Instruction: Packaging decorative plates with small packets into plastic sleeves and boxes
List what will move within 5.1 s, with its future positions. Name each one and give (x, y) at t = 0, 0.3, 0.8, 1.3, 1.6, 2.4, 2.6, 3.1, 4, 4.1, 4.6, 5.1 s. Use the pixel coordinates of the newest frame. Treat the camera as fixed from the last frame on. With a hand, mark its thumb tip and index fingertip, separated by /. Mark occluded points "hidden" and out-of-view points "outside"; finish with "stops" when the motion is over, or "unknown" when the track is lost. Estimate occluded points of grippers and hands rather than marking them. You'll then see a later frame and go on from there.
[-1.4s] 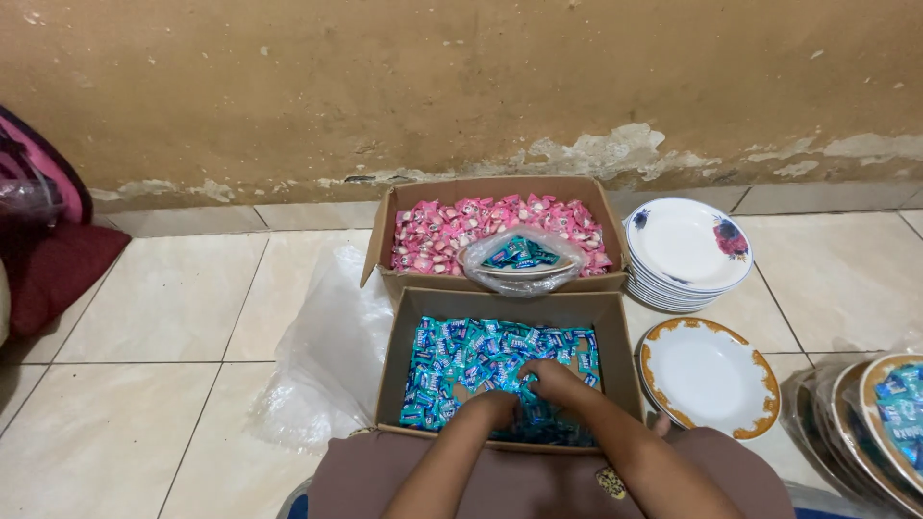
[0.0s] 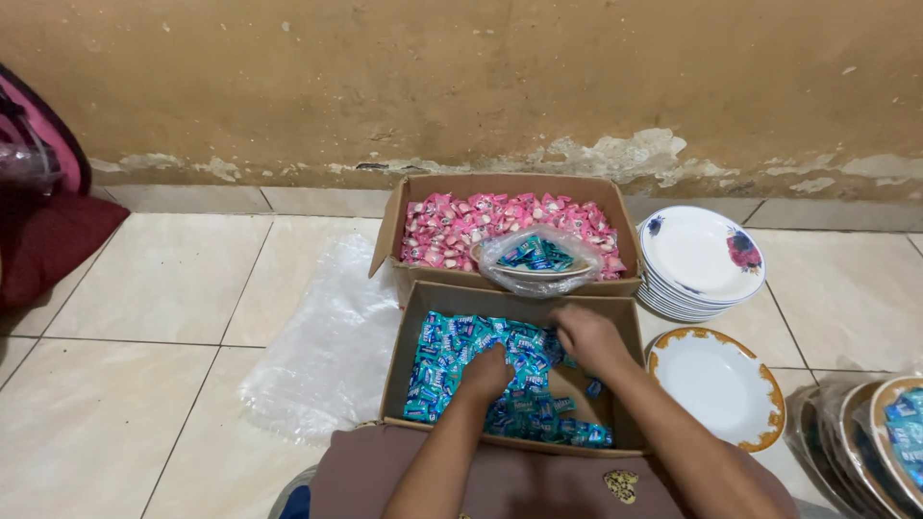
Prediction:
handful of small teal packets: hidden hidden (504, 342) (548, 301) (558, 262) hidden hidden hidden hidden hidden hidden hidden
handful of small teal packets: hidden hidden hidden hidden hidden hidden hidden hidden hidden (533, 419) (525, 415) (540, 293)
left hand: (509, 366)/(501, 358) (504, 369)/(498, 360) (501, 347)/(509, 332) (542, 310)/(558, 291) (555, 269)/(565, 242) (526, 431)/(507, 432) (528, 445)/(514, 442) (535, 444)/(532, 444) (520, 433)/(529, 434) (531, 435)/(530, 438) (524, 425)/(528, 414) (532, 306)/(539, 290)
right hand: (561, 326)/(550, 317) (553, 425)/(559, 395) (544, 376)/(529, 370) (536, 396)/(532, 383) (540, 379)/(535, 371) (547, 386)/(537, 370) (548, 388)/(536, 374) (537, 369)/(533, 349) (556, 413)/(557, 373) (535, 435)/(538, 419) (556, 403)/(552, 401) (542, 395)/(536, 401)

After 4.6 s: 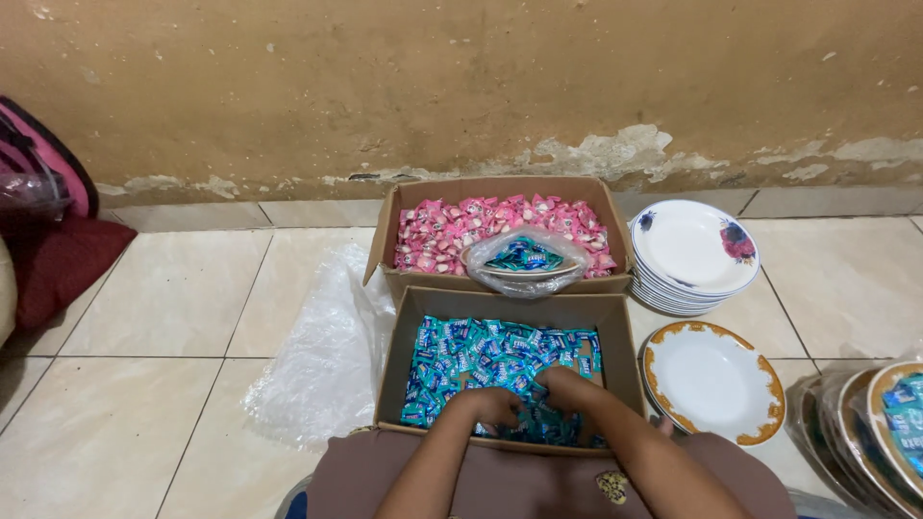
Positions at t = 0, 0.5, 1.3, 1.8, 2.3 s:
handful of small teal packets: (521, 414) (529, 293) hidden hidden hidden
handful of small teal packets: hidden hidden hidden (536, 380) (554, 306)
left hand: (519, 424)/(524, 413) (522, 305)/(528, 289) (485, 434)/(480, 427) (489, 400)/(494, 392) (498, 391)/(499, 391)
right hand: (553, 401)/(548, 400) (540, 394)/(534, 401) (538, 403)/(537, 403) (533, 382)/(521, 377) (558, 303)/(551, 289)

